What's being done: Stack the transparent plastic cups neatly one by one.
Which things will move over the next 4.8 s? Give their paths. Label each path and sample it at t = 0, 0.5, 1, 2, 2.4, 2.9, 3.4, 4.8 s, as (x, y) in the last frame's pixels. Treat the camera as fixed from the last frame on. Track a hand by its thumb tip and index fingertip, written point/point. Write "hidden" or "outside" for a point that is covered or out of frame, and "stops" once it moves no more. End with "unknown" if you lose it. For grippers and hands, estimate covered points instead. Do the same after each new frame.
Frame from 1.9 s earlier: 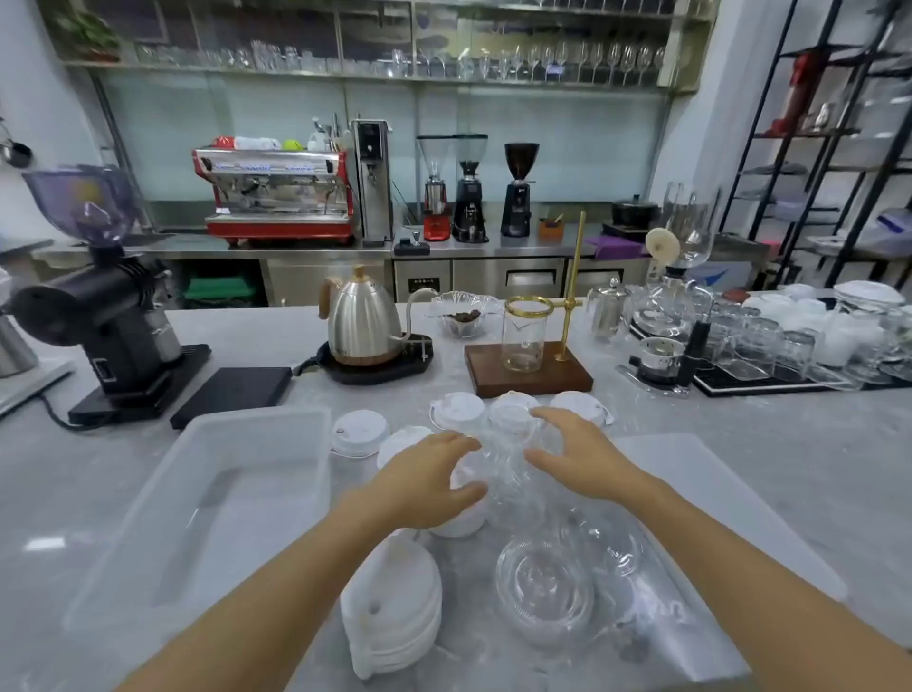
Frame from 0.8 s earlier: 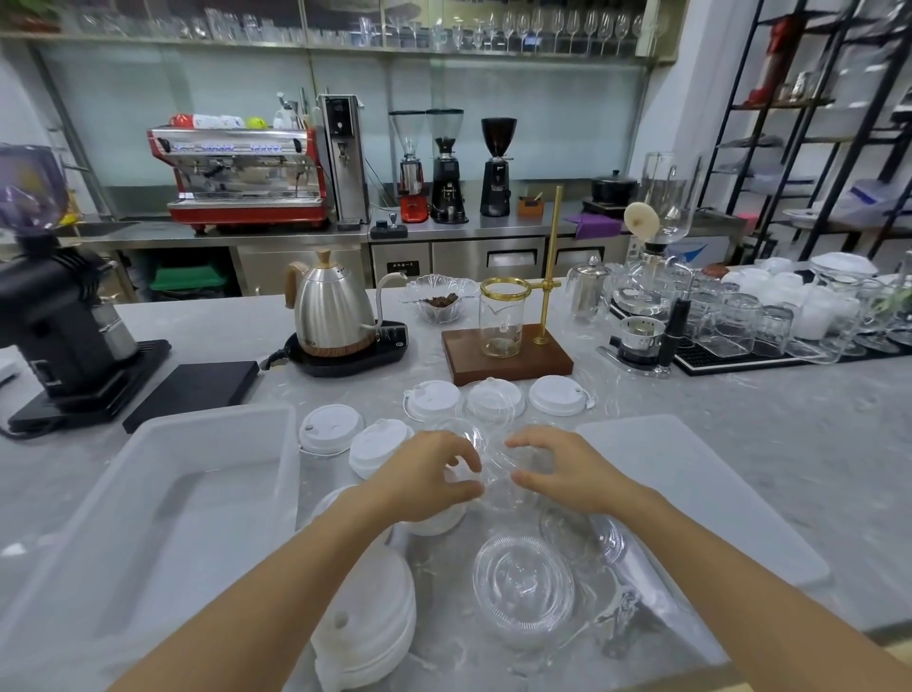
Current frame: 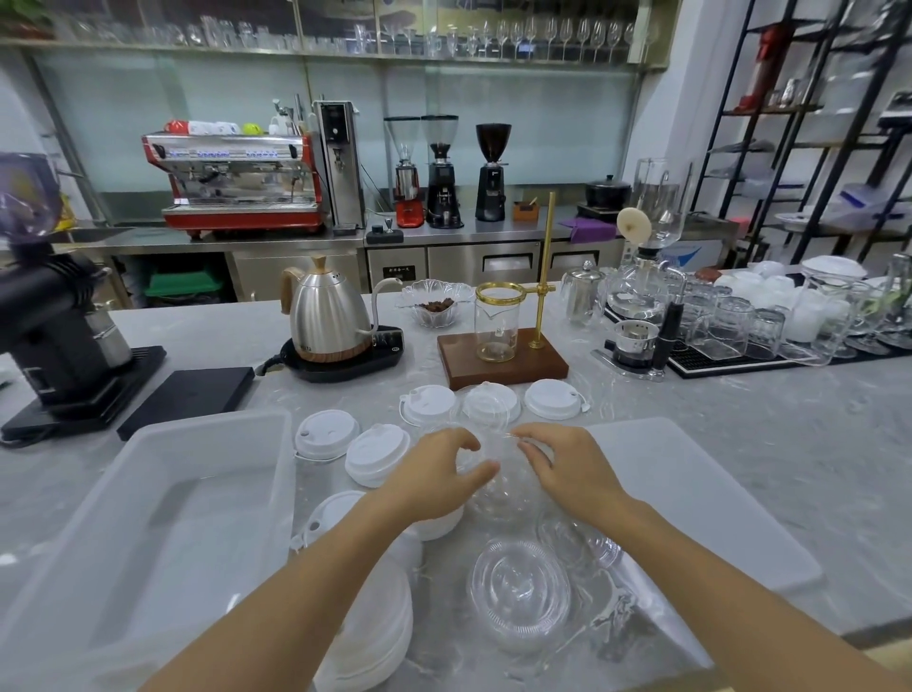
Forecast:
clear plastic dome lid: (497, 449) (482, 431) (452, 417) (438, 436) (439, 439) (417, 446) (409, 454) (419, 452)
clear plastic dome lid: hidden hidden hidden hidden hidden hidden (511, 455) (430, 440)
left hand: (497, 460)/(479, 440) (458, 379)/(470, 410) (412, 396)/(446, 395) (402, 393)/(446, 403) (409, 396)/(480, 400) (392, 396)/(425, 399) (390, 409)/(419, 410) (407, 400)/(448, 410)
right hand: (522, 440)/(512, 428) (500, 418)/(486, 403) (458, 453)/(456, 445) (480, 401)/(480, 397) (470, 409)/(453, 411) (484, 405)/(470, 407) (488, 466)/(518, 428) (408, 495)/(420, 378)

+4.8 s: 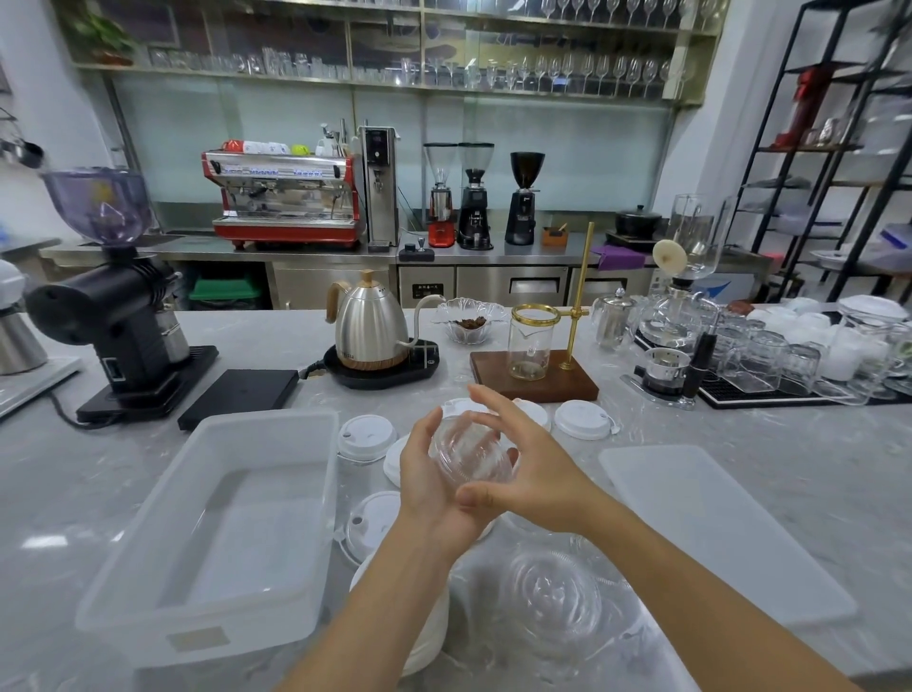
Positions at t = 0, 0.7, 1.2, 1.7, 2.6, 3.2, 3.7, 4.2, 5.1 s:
clear plastic dome lid: (467, 454) (437, 464) (437, 466) (446, 468) (437, 472) (427, 477) (440, 477) (459, 481) (446, 487)
clear plastic dome lid: hidden (526, 489) (523, 496) (510, 446) hidden hidden hidden hidden hidden
clear plastic dome lid: (530, 510) (530, 510) (530, 510) (530, 510) (530, 510) (531, 508) (543, 457) (468, 425) hidden
left hand: (455, 407)/(492, 419) (415, 420)/(440, 425) (414, 419)/(439, 426) (430, 421)/(454, 424) (420, 417)/(444, 430) (409, 422)/(430, 435) (423, 423)/(445, 435) (443, 423)/(468, 434) (429, 418)/(474, 444)
right hand: (454, 494)/(467, 387) (498, 511)/(514, 452) (504, 531)/(509, 452) (479, 479)/(482, 407) (506, 468)/(516, 433) (508, 536)/(519, 461) (525, 455)/(543, 425) (506, 405)/(485, 396) (445, 475)/(418, 451)

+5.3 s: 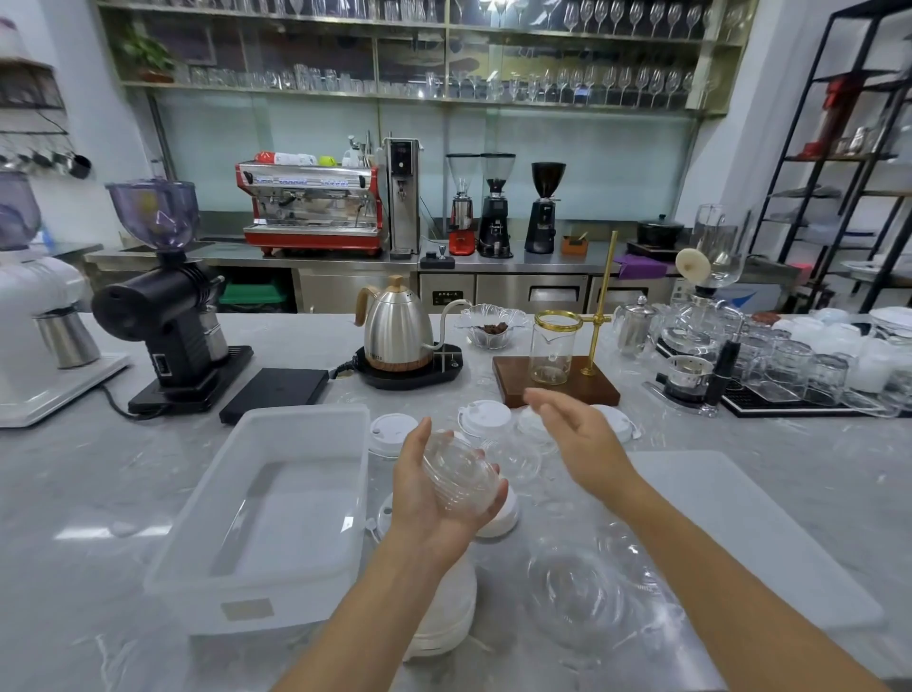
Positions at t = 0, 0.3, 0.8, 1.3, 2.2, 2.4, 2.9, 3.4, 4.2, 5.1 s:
clear plastic dome lid: (460, 475) (453, 473) (459, 473) (489, 478) (474, 479) (464, 481) (472, 481) (469, 478) (496, 476) (483, 482)
clear plastic dome lid: (519, 459) (519, 459) (525, 460) (512, 438) hidden hidden hidden hidden hidden hidden
clear plastic dome lid: hidden hidden hidden hidden (519, 459) (521, 462) (517, 459) (531, 432) (495, 443) hidden
left hand: (442, 415)/(462, 433) (430, 416)/(454, 434) (439, 417)/(458, 435) (471, 419)/(504, 434) (474, 424)/(491, 434) (462, 423)/(474, 432) (468, 423)/(485, 438) (466, 423)/(483, 437) (483, 411)/(523, 423) (487, 424)/(506, 437)
right hand: (541, 406)/(525, 391) (539, 472)/(529, 441) (546, 451)/(545, 454) (528, 398)/(521, 408) (531, 432)/(520, 426) (522, 483)/(519, 468) (527, 479)/(530, 479) (541, 442)/(540, 447) (513, 395)/(499, 408) (514, 427)/(524, 423)

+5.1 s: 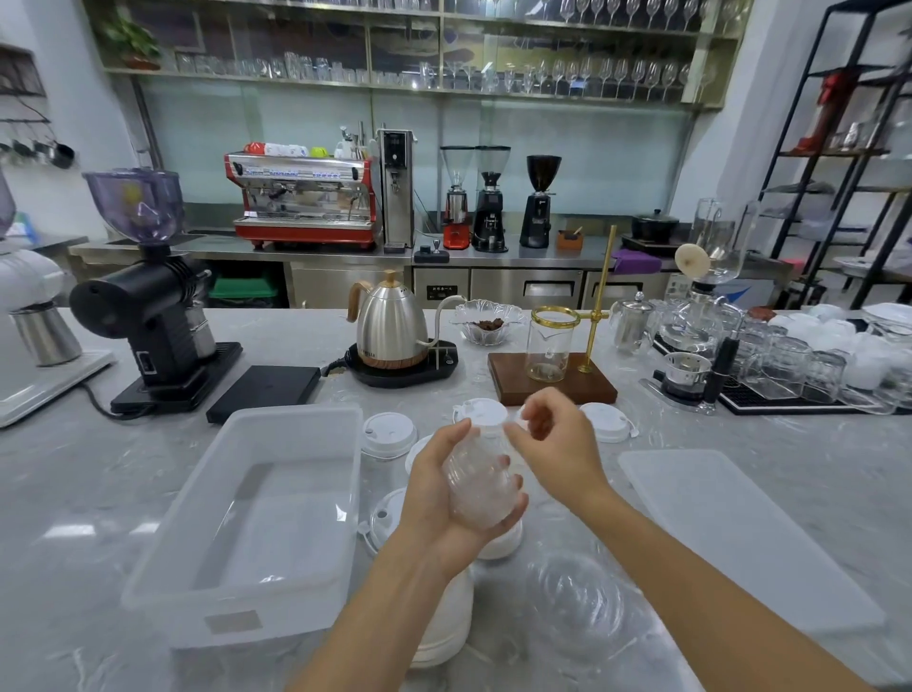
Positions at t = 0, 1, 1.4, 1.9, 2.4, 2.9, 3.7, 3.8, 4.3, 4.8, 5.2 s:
clear plastic dome lid: (480, 487) (451, 484) (475, 487) (487, 485) (489, 486) (493, 496) (515, 519) (515, 516) (517, 519) (524, 522) (511, 522)
clear plastic dome lid: hidden (532, 442) (534, 419) (493, 442) (492, 464) hidden hidden hidden hidden hidden hidden
clear plastic dome lid: hidden (627, 549) (627, 549) hidden hidden hidden (636, 556) (638, 549) (634, 492) (537, 498) hidden
left hand: (484, 426)/(504, 440) (452, 423)/(466, 440) (474, 427)/(492, 450) (480, 421)/(502, 435) (474, 418)/(516, 440) (487, 435)/(511, 448) (505, 453)/(529, 467) (506, 453)/(529, 466) (511, 459)/(532, 471) (513, 454)/(551, 460) (504, 447)/(545, 469)
right hand: (512, 428)/(522, 424) (544, 439)/(553, 448) (561, 410)/(555, 421) (519, 440)/(513, 421) (501, 470)/(493, 455) (513, 500)/(502, 476) (620, 586)/(619, 497) (623, 576)/(630, 482) (655, 475)/(642, 455) (521, 495)/(510, 446) (492, 542)/(496, 465)

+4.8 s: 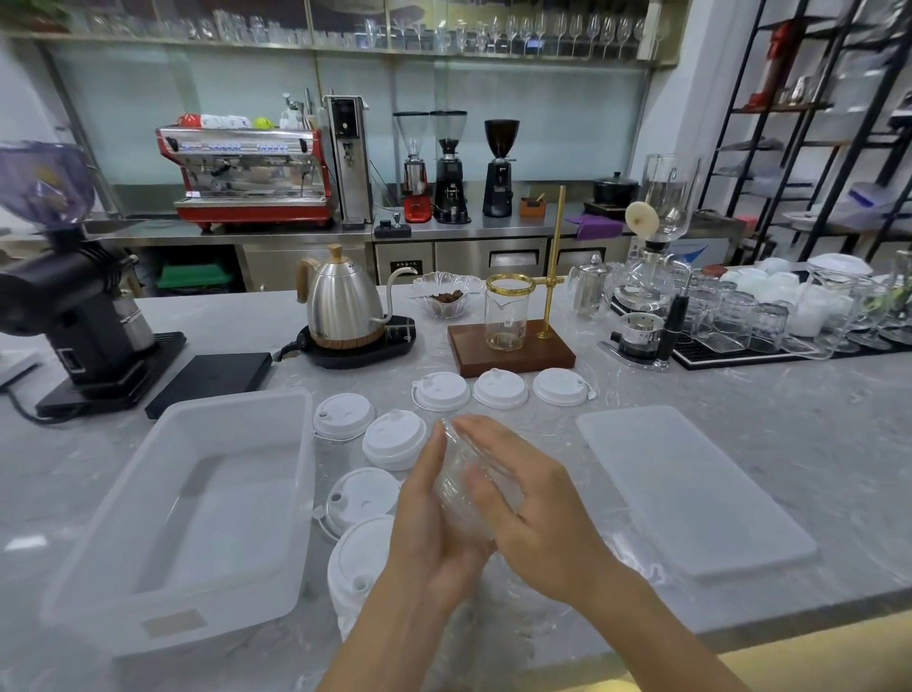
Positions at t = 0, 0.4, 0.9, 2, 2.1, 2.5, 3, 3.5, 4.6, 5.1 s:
clear plastic dome lid: (472, 492) (458, 494) (441, 494) (426, 493) (427, 495) (442, 509) (466, 516) (468, 509) (469, 503) (452, 478)
stack of clear plastic lids: hidden hidden hidden (518, 529) (526, 519) (525, 479) (484, 472) (455, 480) (437, 471) (429, 471)
left hand: (457, 426)/(497, 428) (446, 420)/(492, 438) (445, 465)/(455, 444) (413, 483)/(430, 452) (419, 483)/(435, 455) (453, 472)/(460, 463) (468, 432)/(493, 435) (500, 470)/(503, 451) (477, 495)/(449, 415) (441, 489)/(417, 452)
right hand: (465, 466)/(454, 418) (437, 515)/(440, 438) (469, 518)/(474, 428) (495, 582)/(491, 486) (500, 569)/(498, 478) (500, 521)/(506, 433) (463, 517)/(469, 417) (445, 556)/(459, 439) (480, 470)/(450, 455) (452, 460)/(450, 433)

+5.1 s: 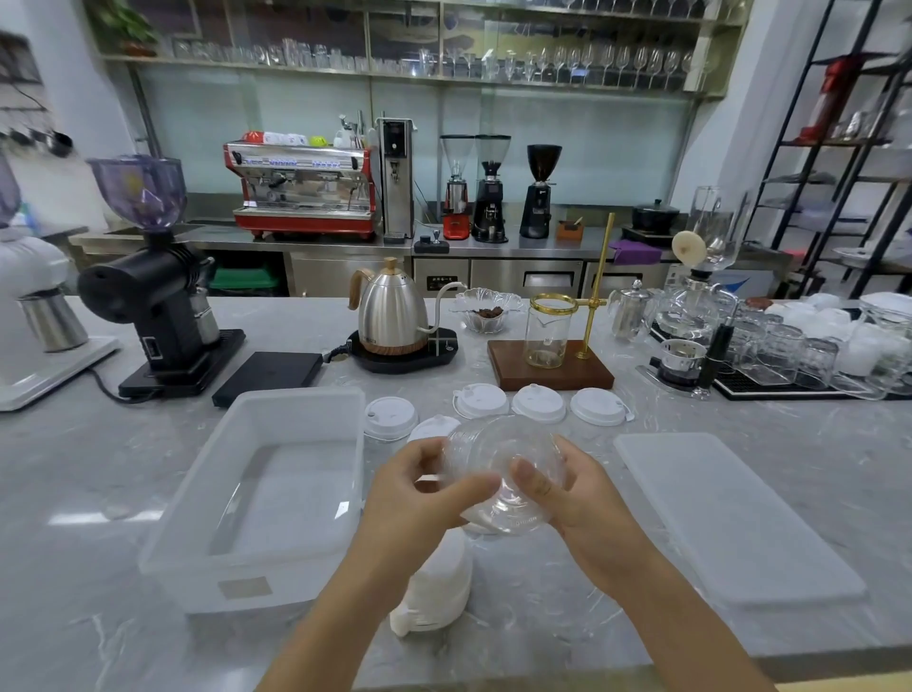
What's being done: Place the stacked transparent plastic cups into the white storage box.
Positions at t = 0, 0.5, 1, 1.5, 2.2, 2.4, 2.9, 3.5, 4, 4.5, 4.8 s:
clear plastic dome lid: (506, 478) (382, 454) (248, 402) (231, 391) (229, 440) (229, 442) (232, 437) (230, 438) (247, 446) stops
left hand: (497, 486)/(472, 452) (388, 456)/(380, 431) (283, 411)/(289, 400) (225, 384)/(253, 399) (210, 419)/(257, 432) (211, 426)/(247, 447) (221, 422)/(252, 457) (223, 428)/(263, 463) (212, 426)/(232, 481) (230, 418)/(243, 457) (265, 406)/(279, 408)
right hand: (511, 459)/(502, 437) (433, 441)/(427, 418) (327, 387)/(327, 378) (284, 371)/(299, 374) (290, 420)/(304, 425) (287, 424)/(303, 427) (281, 416)/(305, 406) (253, 440)/(291, 437) (243, 457)/(289, 419) (249, 419)/(281, 397) (380, 361)/(379, 352)

